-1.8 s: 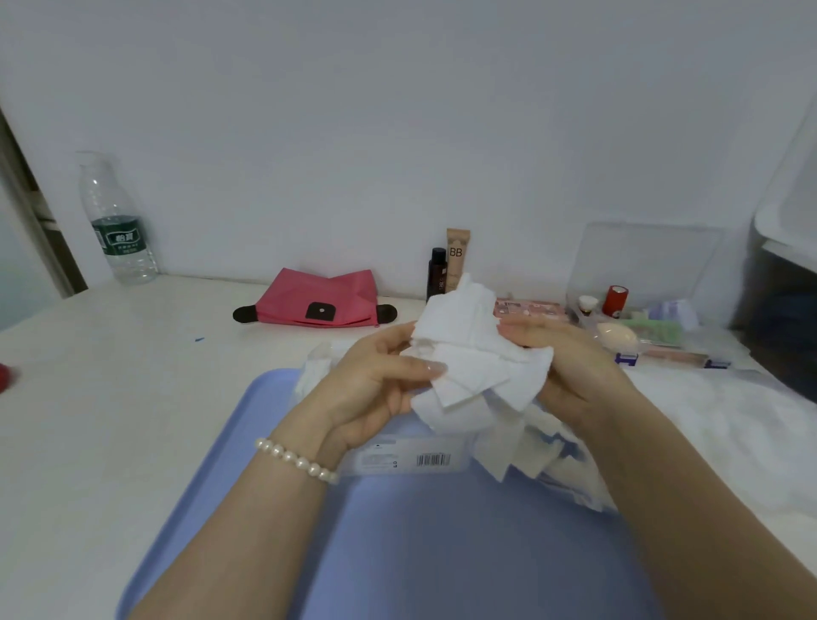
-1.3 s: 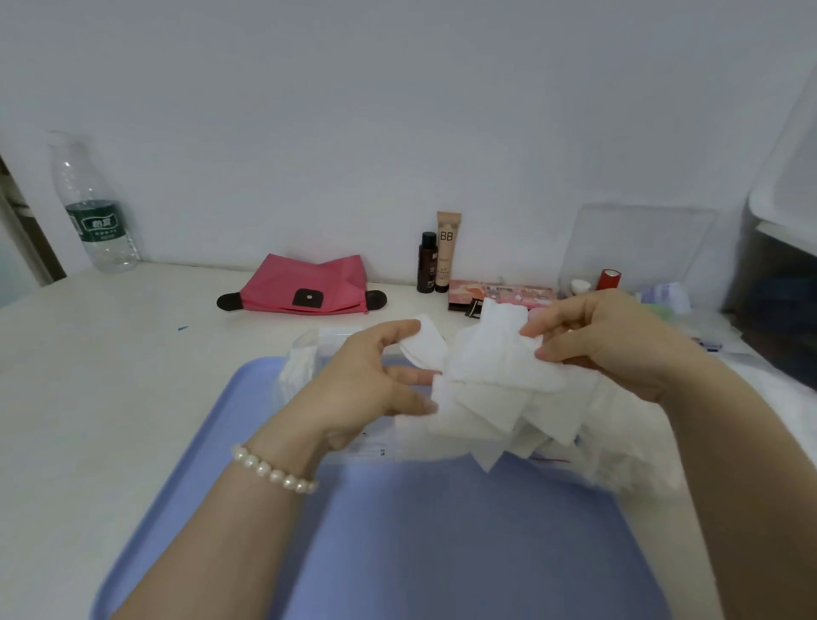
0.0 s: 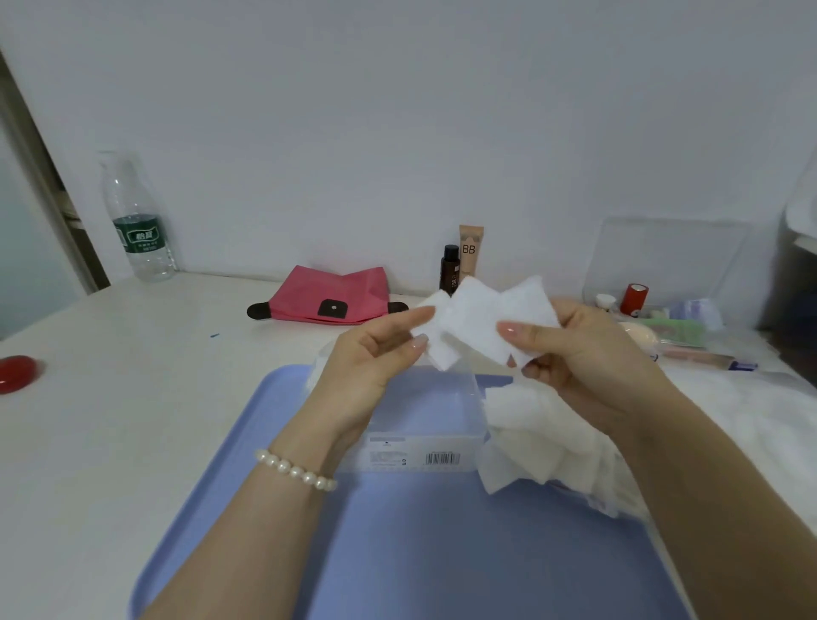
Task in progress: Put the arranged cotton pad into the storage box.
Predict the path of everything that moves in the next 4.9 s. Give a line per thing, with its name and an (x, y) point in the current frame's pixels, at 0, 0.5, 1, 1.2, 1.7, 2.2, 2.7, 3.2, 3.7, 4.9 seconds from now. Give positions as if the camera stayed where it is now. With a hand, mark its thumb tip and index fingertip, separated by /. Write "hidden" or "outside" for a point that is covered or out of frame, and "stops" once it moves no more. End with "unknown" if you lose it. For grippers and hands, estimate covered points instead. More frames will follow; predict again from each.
stack of white cotton pads: (470, 323) (466, 337) (453, 338) (458, 335) (461, 351) (434, 350) (456, 368) (480, 378) (467, 373) (472, 380)
left hand: (422, 343)/(432, 308) (434, 344)/(434, 301) (424, 333)/(412, 314) (430, 341)/(420, 321) (437, 342)/(443, 324) (412, 339)/(399, 326) (430, 362)/(450, 349) (475, 402)/(477, 343) (455, 362)/(453, 321) (440, 336)/(463, 354)
right hand: (494, 334)/(491, 317) (462, 345)/(461, 339) (490, 322)/(487, 334) (482, 305)/(472, 317) (478, 332)/(476, 340) (516, 397)/(520, 376) (522, 341)/(517, 357) (486, 344)/(479, 347) (508, 342)/(512, 346) (504, 367)/(504, 374)

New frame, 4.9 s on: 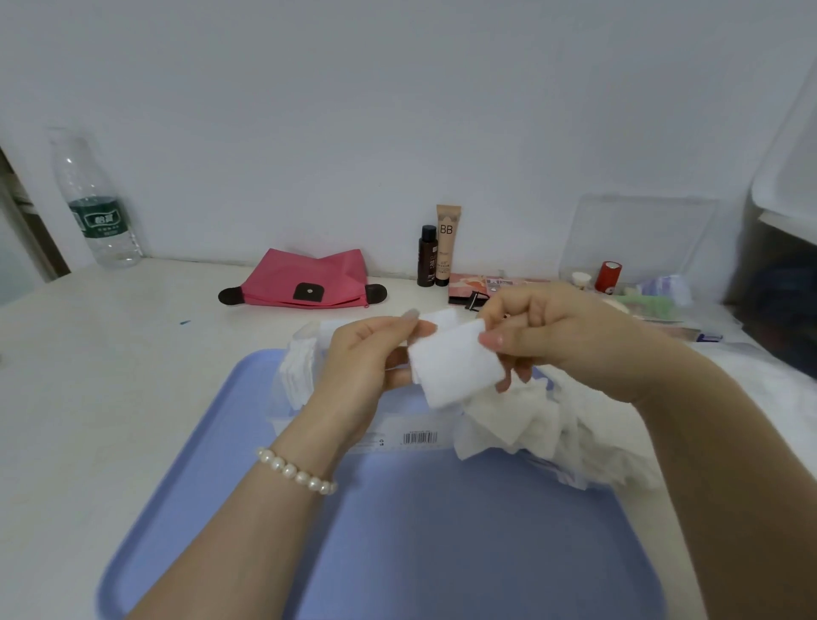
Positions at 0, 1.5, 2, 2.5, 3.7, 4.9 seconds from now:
stack of white cotton pads: (447, 357) (438, 353) (426, 342) (453, 376) (443, 347) (408, 340)
left hand: (415, 314)/(437, 331) (413, 349)/(437, 339) (411, 340)/(428, 327) (443, 337)/(459, 354) (426, 349)/(413, 343) (396, 343)/(375, 336)
right hand: (479, 342)/(478, 349) (508, 361)/(498, 367) (512, 293)/(506, 285) (486, 310)/(474, 300) (499, 292)/(487, 278) (401, 498)/(383, 469)

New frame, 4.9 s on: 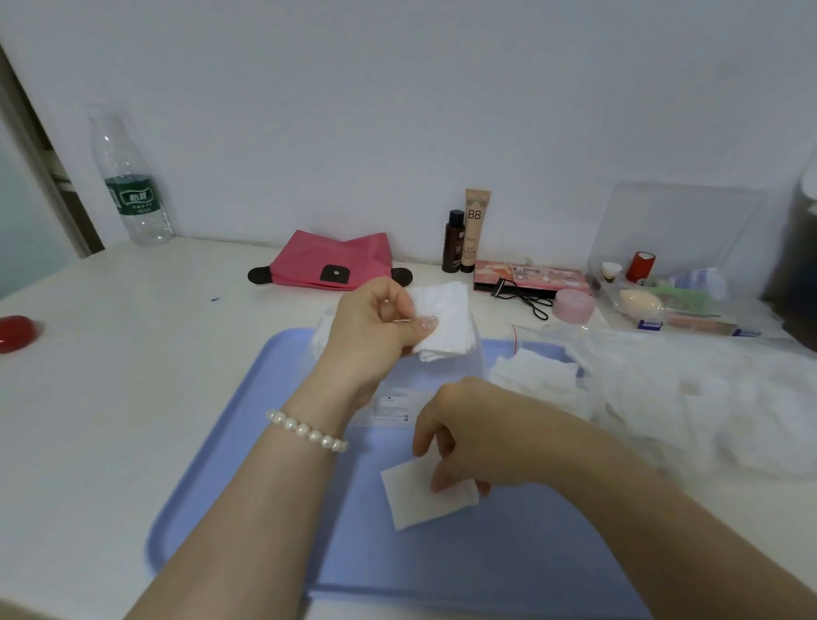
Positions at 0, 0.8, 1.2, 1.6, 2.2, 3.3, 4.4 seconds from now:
stack of white cotton pads: (440, 321) (456, 318) (462, 312) (448, 308) (444, 315) (482, 316) (464, 322)
single white cotton pad: (428, 491) (474, 302) (465, 302) hidden hidden hidden hidden
single white cotton pad: (456, 465) (456, 465) (456, 465) (456, 465) (444, 469) (484, 315) hidden
left hand: (428, 324)/(409, 315) (444, 330)/(456, 299) (450, 326)/(461, 294) (436, 302)/(419, 294) (415, 313)/(430, 310) (466, 317)/(468, 313) (436, 323)/(470, 313)
right hand: (430, 475)/(412, 446) (479, 322)/(496, 309) (467, 315)/(497, 304) (455, 327)/(484, 328) (451, 448)/(461, 454) (491, 316)/(498, 285) (520, 364)/(543, 381)

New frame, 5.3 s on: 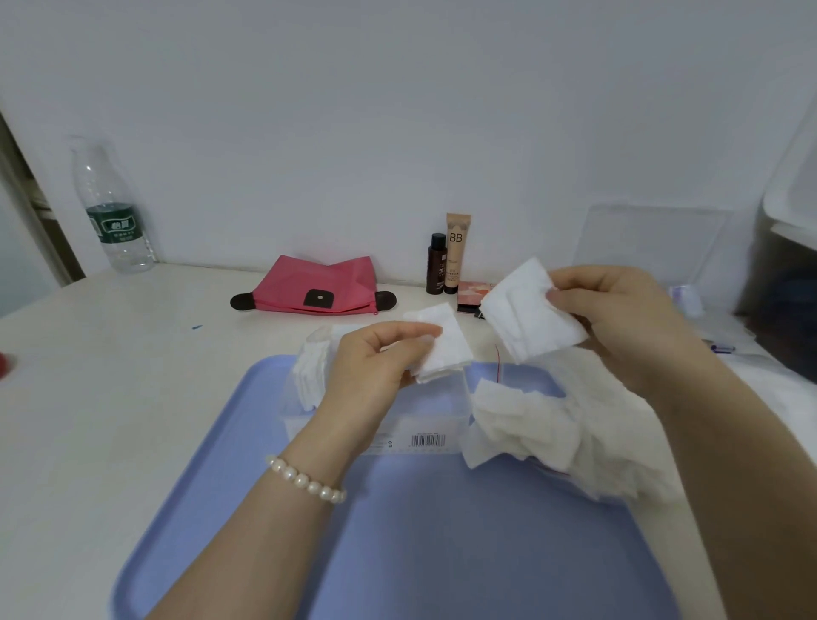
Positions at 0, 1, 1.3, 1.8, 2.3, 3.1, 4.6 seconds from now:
stack of white cotton pads: (439, 343) (456, 346) (459, 334) (465, 340) (463, 337) (488, 368) (440, 329)
left hand: (427, 340)/(444, 331) (443, 335)/(450, 347) (439, 352)/(447, 324) (440, 364)/(444, 326) (451, 356)/(442, 323) (465, 376)/(475, 331) (435, 341)/(408, 311)
right hand: (546, 294)/(525, 286) (482, 324)/(471, 317) (489, 312)/(474, 301) (466, 316)/(475, 304) (481, 302)/(474, 296) (486, 332)/(480, 327) (461, 322)/(491, 321)

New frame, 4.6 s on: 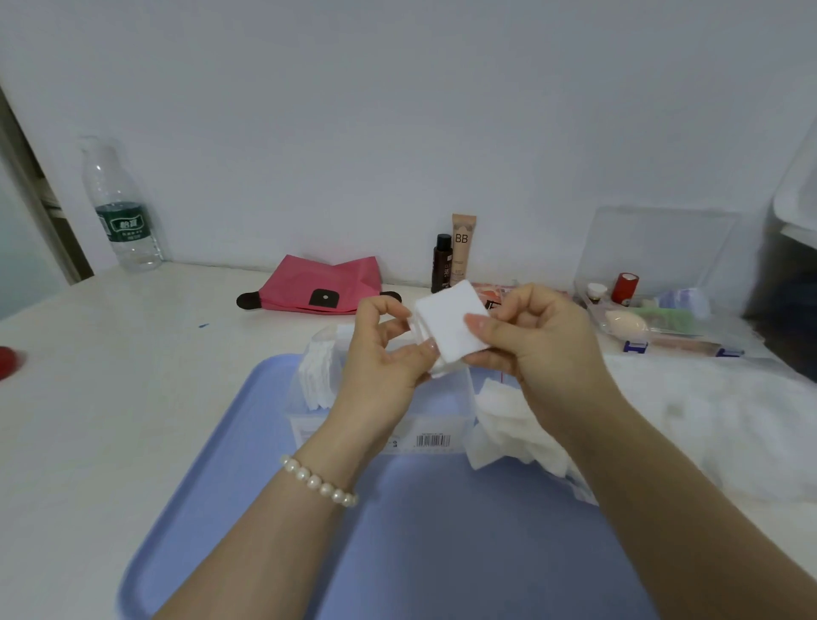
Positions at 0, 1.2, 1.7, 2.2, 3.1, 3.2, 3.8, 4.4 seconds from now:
stack of white cotton pads: (446, 330) (443, 354) (394, 380) (377, 377) (353, 372) (347, 374) (344, 370) (355, 374)
left hand: (440, 341)/(413, 312) (448, 362)/(419, 306) (325, 349)/(335, 331) (340, 380)/(336, 318) (349, 410)/(353, 350) (339, 413)/(349, 334) (379, 382)/(361, 310) (475, 353)/(479, 356)
right hand: (467, 323)/(497, 322) (438, 347)/(458, 278) (399, 354)/(421, 333) (365, 365)/(380, 341) (354, 395)/(367, 352) (356, 396)/(371, 354) (417, 345)/(403, 334) (493, 466)/(497, 410)

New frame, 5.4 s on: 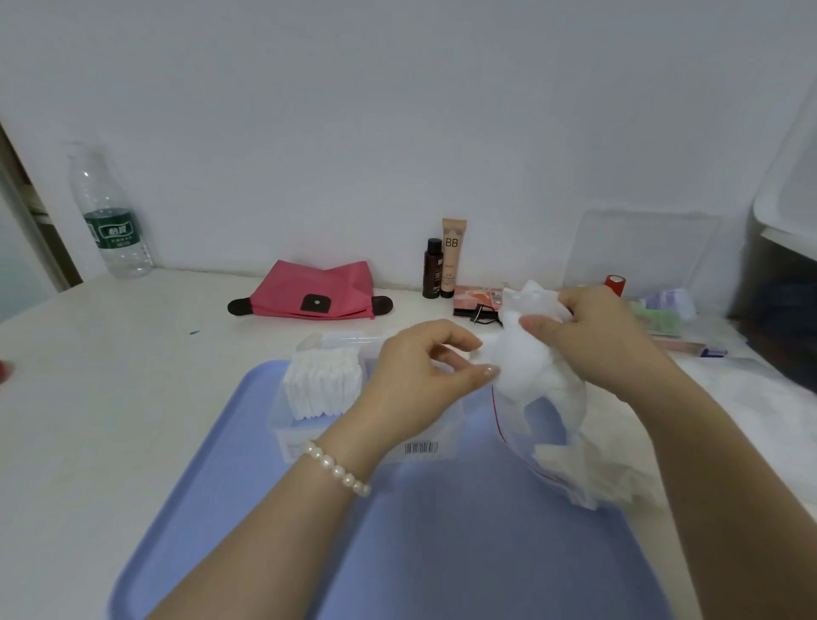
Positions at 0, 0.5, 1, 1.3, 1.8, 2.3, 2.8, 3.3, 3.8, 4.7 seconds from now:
loose bunch of white cotton pads: (536, 355) (552, 367) (502, 345) (484, 426) (501, 433) stops
small handful of white cotton pads: hidden (482, 356) (414, 341) (421, 351) (441, 369) (434, 362) (439, 347) (435, 347) (434, 347) (458, 360)
left hand: (497, 367)/(485, 350) (494, 387)/(486, 326) (412, 345)/(400, 303) (420, 353)/(410, 308) (438, 375)/(443, 324) (439, 389)/(447, 340) (428, 364)/(438, 328) (436, 363)/(443, 322) (435, 367)/(444, 328) (443, 351)/(455, 340)
right hand: (520, 312)/(531, 324) (515, 325)/(519, 342) (510, 333)/(500, 338) (503, 417)/(501, 408) (442, 338)/(460, 306) (434, 350)/(455, 346) (468, 345)/(458, 356) (439, 358)/(455, 370) (439, 358)/(462, 358) (484, 356)/(474, 345)

